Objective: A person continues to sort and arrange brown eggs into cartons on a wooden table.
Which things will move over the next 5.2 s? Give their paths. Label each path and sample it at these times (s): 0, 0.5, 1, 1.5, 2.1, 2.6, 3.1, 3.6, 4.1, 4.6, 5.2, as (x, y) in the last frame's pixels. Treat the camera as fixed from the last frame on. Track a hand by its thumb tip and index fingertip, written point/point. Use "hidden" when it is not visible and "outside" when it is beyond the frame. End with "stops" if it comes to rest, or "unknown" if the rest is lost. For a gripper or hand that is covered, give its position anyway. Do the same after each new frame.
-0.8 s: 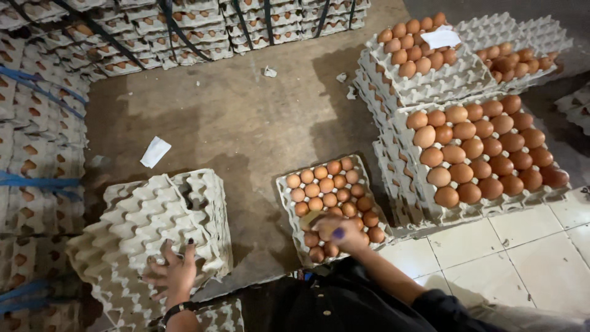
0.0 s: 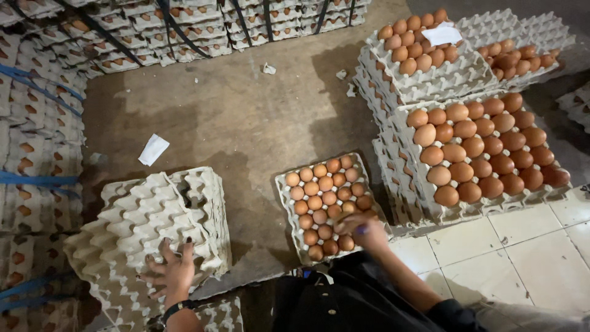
small brush with purple handle: (352, 224) (331, 243) (392, 224) (354, 240) (335, 226) (313, 223) (303, 180) (313, 196) (319, 208) (324, 177) (349, 233)
right hand: (348, 234)/(344, 228) (332, 253)/(327, 244) (388, 235)/(386, 227) (348, 248)/(346, 243) (328, 234)/(335, 234) (312, 231)/(315, 228) (303, 195)/(307, 199) (307, 207)/(304, 201) (317, 214)/(322, 205) (316, 183)/(316, 178) (343, 243)/(345, 241)

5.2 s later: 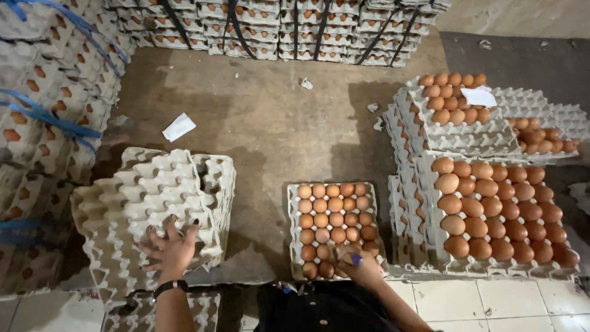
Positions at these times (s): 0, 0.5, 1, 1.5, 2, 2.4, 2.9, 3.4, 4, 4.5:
small brush with purple handle: (348, 258) (363, 210) (357, 184) (355, 175) (363, 179) (361, 185) (368, 210) (328, 226) (324, 239) (381, 239)
left hand: (196, 232)/(173, 226) (194, 229)/(174, 226) (196, 226)/(171, 221) (193, 227)/(173, 225) (195, 229)/(173, 224) (201, 227)/(182, 225) (192, 228)/(168, 228) (197, 238)/(191, 227) (194, 226)/(168, 224) (195, 227)/(172, 225)
right hand: (340, 267)/(342, 265) (358, 219)/(359, 212) (351, 193)/(355, 182) (348, 178)/(358, 181) (362, 181)/(361, 180) (356, 190)/(358, 185) (360, 215)/(363, 206) (327, 236)/(326, 231) (321, 250)/(320, 241) (374, 250)/(374, 244)

